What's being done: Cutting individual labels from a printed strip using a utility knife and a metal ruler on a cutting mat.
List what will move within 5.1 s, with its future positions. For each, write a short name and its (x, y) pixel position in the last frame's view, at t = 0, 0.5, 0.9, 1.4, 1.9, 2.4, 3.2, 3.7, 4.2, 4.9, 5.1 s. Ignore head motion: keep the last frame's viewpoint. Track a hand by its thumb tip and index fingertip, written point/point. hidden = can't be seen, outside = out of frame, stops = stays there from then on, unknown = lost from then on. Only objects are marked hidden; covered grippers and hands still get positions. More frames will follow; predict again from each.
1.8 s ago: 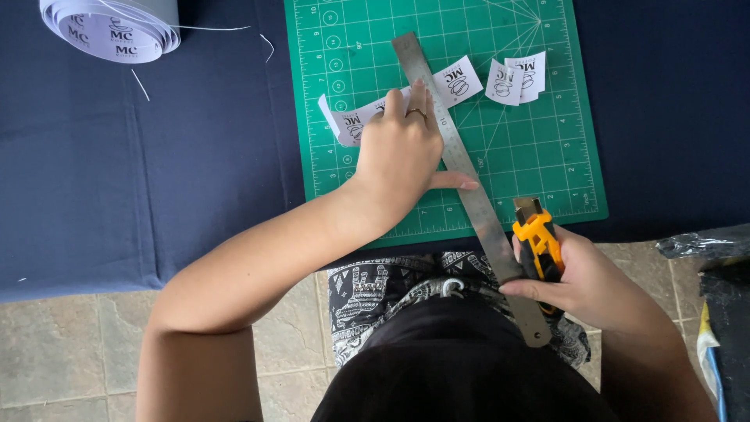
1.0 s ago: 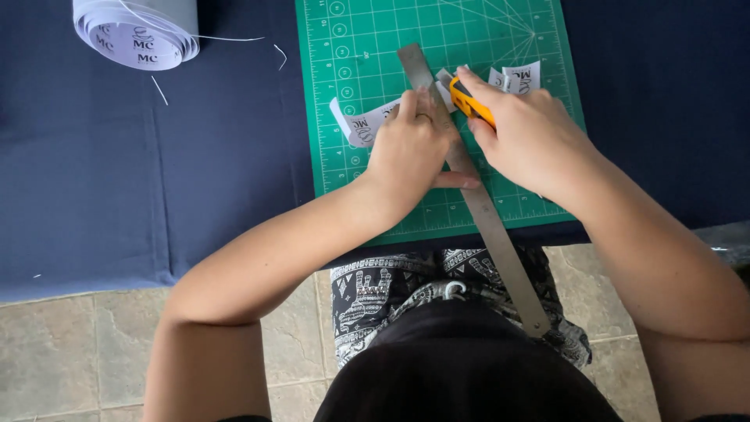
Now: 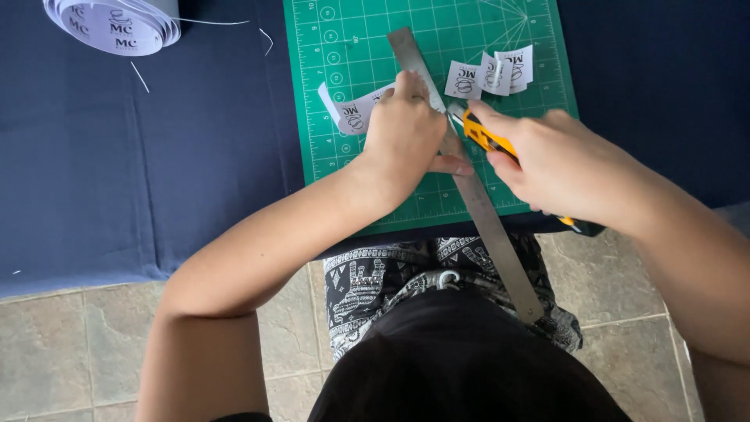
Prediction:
metal ruler: (465, 176) (472, 175) (456, 184) (448, 185) (450, 184) (452, 187) (454, 184) (451, 179) (456, 181) (461, 178) (441, 181)
yellow and black utility knife: (516, 162) (541, 226) (506, 231) (508, 230) (513, 226) (514, 110) (472, 110) (470, 124) (523, 151) (505, 224) (489, 226)
printed label strip: (369, 109) (386, 93) (386, 93) (390, 89) (389, 89) (391, 89) (385, 89) (392, 89) (373, 91) (390, 75) (392, 78)
left hand: (465, 180)/(415, 129) (481, 128)/(450, 41) (451, 141)/(421, 71) (446, 176)/(406, 89) (445, 176)/(404, 93) (446, 175)/(398, 124) (448, 176)/(410, 80) (449, 175)/(407, 96) (455, 170)/(400, 108) (422, 109)/(403, 76) (438, 139)/(403, 69)
right hand: (496, 155)/(471, 104) (511, 253)/(530, 240) (469, 270)/(487, 240) (473, 267)/(487, 242) (477, 263)/(491, 239) (504, 138)/(512, 95) (452, 109)/(454, 56) (460, 122)/(456, 96) (505, 175)/(502, 117) (464, 271)/(478, 235) (451, 273)/(465, 240)

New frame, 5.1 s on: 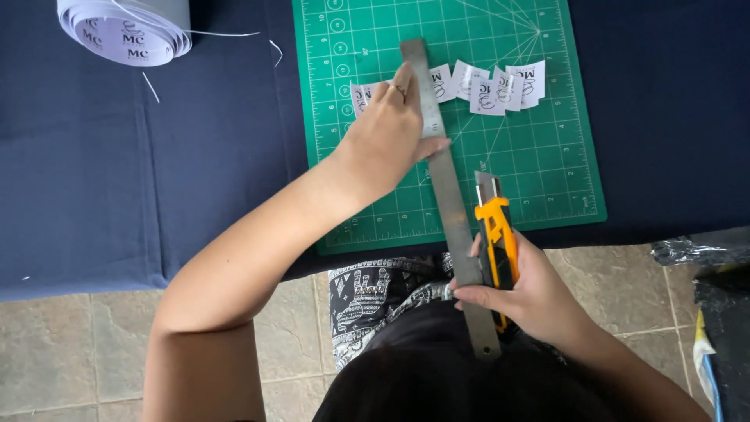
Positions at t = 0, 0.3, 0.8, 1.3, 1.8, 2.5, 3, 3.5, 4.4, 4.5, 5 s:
metal ruler: (449, 197) (437, 197) (433, 200) (431, 201) (434, 201) (434, 196) (436, 199) (457, 192) (447, 188) (446, 190) (457, 200)
yellow and black utility knife: (497, 245) (483, 248) (476, 249) (516, 212) (460, 129) (459, 150) (495, 171) (496, 240) (506, 241) (502, 243) (517, 239)
printed label strip: (401, 91) (401, 92) (401, 93) (401, 93) (397, 90) (400, 89) (371, 96) (400, 97) (426, 81) (426, 84) (421, 88)
single white MC label: hidden hidden hidden hidden hidden hidden (440, 93) (460, 91) (466, 96) stops
left hand: (446, 153)/(413, 83) (436, 191)/(393, 96) (428, 196)/(379, 128) (427, 196)/(381, 113) (432, 196)/(391, 100) (431, 193)/(395, 111) (436, 185)/(406, 90) (467, 139)/(448, 67) (359, 115)/(395, 119) (369, 108)/(392, 117) (440, 172)/(387, 127)
right hand: (458, 292)/(472, 258) (444, 292)/(459, 259) (440, 294)/(454, 259) (483, 244)/(497, 225) (449, 105)/(449, 122) (447, 124)/(460, 161) (468, 192)/(488, 177) (464, 286)/(477, 235) (473, 274)/(481, 234) (472, 273)/(479, 227) (494, 274)/(493, 233)

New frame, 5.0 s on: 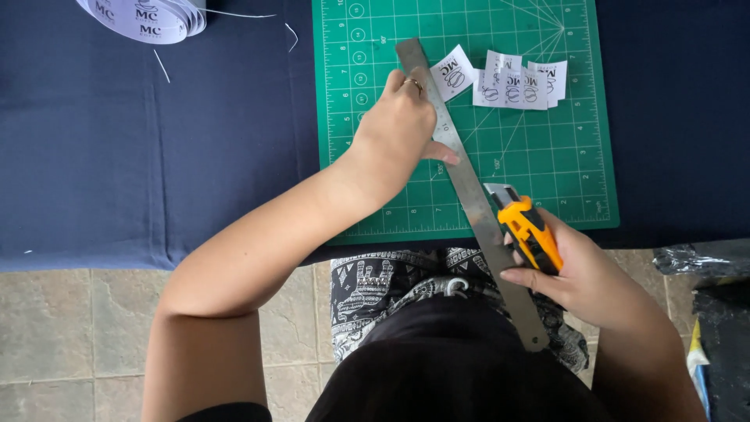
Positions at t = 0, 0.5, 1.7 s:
yellow and black utility knife: (531, 239) (552, 230) (541, 152)
right hand: (505, 273)/(505, 232) (520, 265)/(523, 223) (526, 186)/(533, 152)

